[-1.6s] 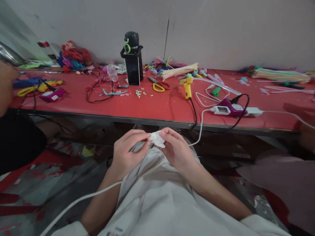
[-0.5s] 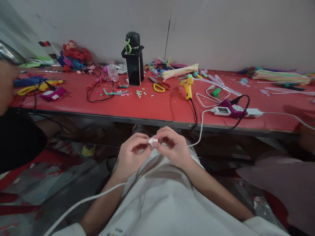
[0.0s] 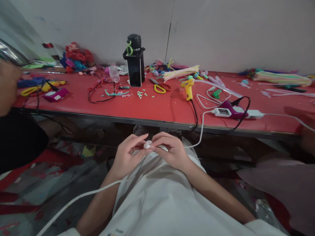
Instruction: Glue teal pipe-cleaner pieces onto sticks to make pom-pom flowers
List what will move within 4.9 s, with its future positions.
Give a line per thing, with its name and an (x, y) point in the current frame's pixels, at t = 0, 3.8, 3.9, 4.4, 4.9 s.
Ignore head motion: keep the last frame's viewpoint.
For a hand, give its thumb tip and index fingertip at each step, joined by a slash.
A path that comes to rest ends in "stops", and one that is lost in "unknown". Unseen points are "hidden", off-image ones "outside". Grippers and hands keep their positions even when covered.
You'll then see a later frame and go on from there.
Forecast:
right hand: (151, 148)/(149, 149) (184, 127)/(174, 141) (179, 129)/(173, 139) (171, 131)/(164, 135) (169, 135)/(163, 135)

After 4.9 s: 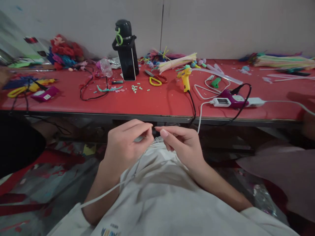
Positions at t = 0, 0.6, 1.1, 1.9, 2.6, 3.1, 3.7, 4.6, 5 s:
left hand: (148, 130)/(154, 132) (154, 114)/(158, 116) (147, 78)/(151, 81) (153, 69)/(156, 64) (149, 69)/(151, 71) (162, 64)/(158, 71) (165, 70)/(160, 74) (166, 69)/(163, 74) (165, 71)/(162, 75)
right hand: (163, 131)/(156, 131) (162, 123)/(151, 121) (157, 81)/(146, 72) (159, 75)/(152, 66) (155, 81)/(150, 72) (168, 61)/(170, 70) (165, 61)/(166, 69) stops

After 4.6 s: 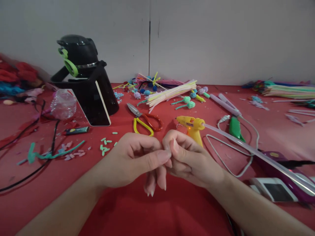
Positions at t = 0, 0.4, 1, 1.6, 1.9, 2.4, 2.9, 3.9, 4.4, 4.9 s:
left hand: (174, 155)/(168, 171) (173, 161)/(166, 168) (159, 132)/(162, 142) (161, 135)/(152, 152) (161, 136)/(152, 155) (164, 136)/(159, 147) (159, 134)/(158, 145) (157, 134)/(154, 142) (153, 131)/(151, 141) (153, 134)/(151, 143)
right hand: (171, 141)/(171, 154) (171, 137)/(170, 153) (166, 127)/(168, 139) (164, 135)/(162, 141) (163, 135)/(162, 143) (159, 137)/(164, 152) (158, 134)/(164, 151) (155, 134)/(161, 148) (153, 132)/(158, 146) (152, 137)/(160, 152)

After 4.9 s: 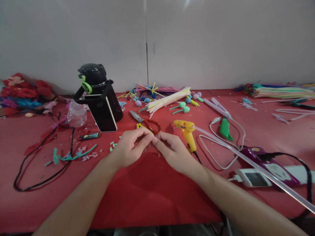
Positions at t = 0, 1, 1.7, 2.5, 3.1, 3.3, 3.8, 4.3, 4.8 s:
left hand: (153, 136)/(152, 144) (141, 119)/(140, 136) (125, 116)/(125, 132) (135, 121)/(121, 126) (137, 123)/(139, 120) (144, 129)/(146, 125) (147, 135)/(148, 133) (145, 133)/(146, 133) (136, 127)/(136, 127)
right hand: (152, 138)/(160, 150) (158, 139)/(164, 149) (173, 143)/(173, 140) (156, 153)/(154, 149) (145, 160)/(162, 169) (143, 165)/(162, 170) (141, 168)/(156, 171) (142, 172)/(154, 175) (147, 167)/(160, 172)

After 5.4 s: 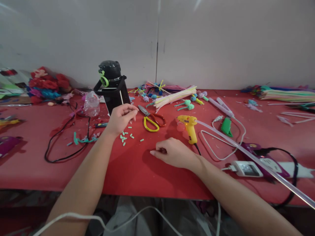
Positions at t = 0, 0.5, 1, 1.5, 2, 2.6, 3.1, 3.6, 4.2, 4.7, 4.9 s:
yellow hot glue gun: (190, 125) (190, 125) (192, 119) (208, 118) stops
bundle of cream, lilac and teal pipe cleaners: (176, 96) (176, 96) (176, 96) (176, 96) (176, 96) (176, 96) (176, 96) (176, 96) (176, 97) (184, 78) (176, 102)
left hand: (138, 112)/(138, 112) (142, 123)/(141, 127) (142, 122)/(141, 126) (141, 122)/(140, 126) (140, 121)/(139, 125) (139, 122)/(139, 126) (138, 122)/(138, 126) (139, 121)/(140, 126) (141, 122)/(141, 127) (144, 114)/(145, 116) (148, 104)/(153, 112)
right hand: (153, 152)/(163, 157) (182, 149)/(194, 157) (192, 129)/(196, 132) (206, 126)/(212, 128) (207, 135)/(210, 143) (166, 110)/(161, 104) (167, 114)/(165, 110) (167, 114)/(164, 110) (166, 102)/(160, 100) (178, 80)/(184, 73) (171, 106)/(175, 102)

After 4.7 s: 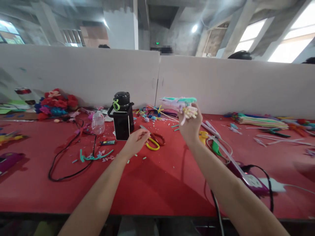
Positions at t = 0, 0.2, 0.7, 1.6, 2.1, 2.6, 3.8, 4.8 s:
bundle of cream, lilac and teal pipe cleaners: (181, 107) (177, 125) (171, 135) (162, 125) (153, 122) (160, 124) (155, 117) (146, 115)
left hand: (150, 134)/(150, 135) (155, 126)/(158, 133) (171, 129)/(168, 130) (166, 124)/(163, 124) (158, 120)/(154, 120) (164, 124)/(160, 123) (161, 121)/(154, 121) (157, 119)/(147, 120)
right hand: (178, 111)/(182, 107) (173, 129)/(176, 126) (174, 144)/(170, 138) (169, 141)/(167, 141) (171, 142)/(169, 140) (169, 146)/(167, 146) (164, 149)/(166, 152) (168, 144)/(171, 151)

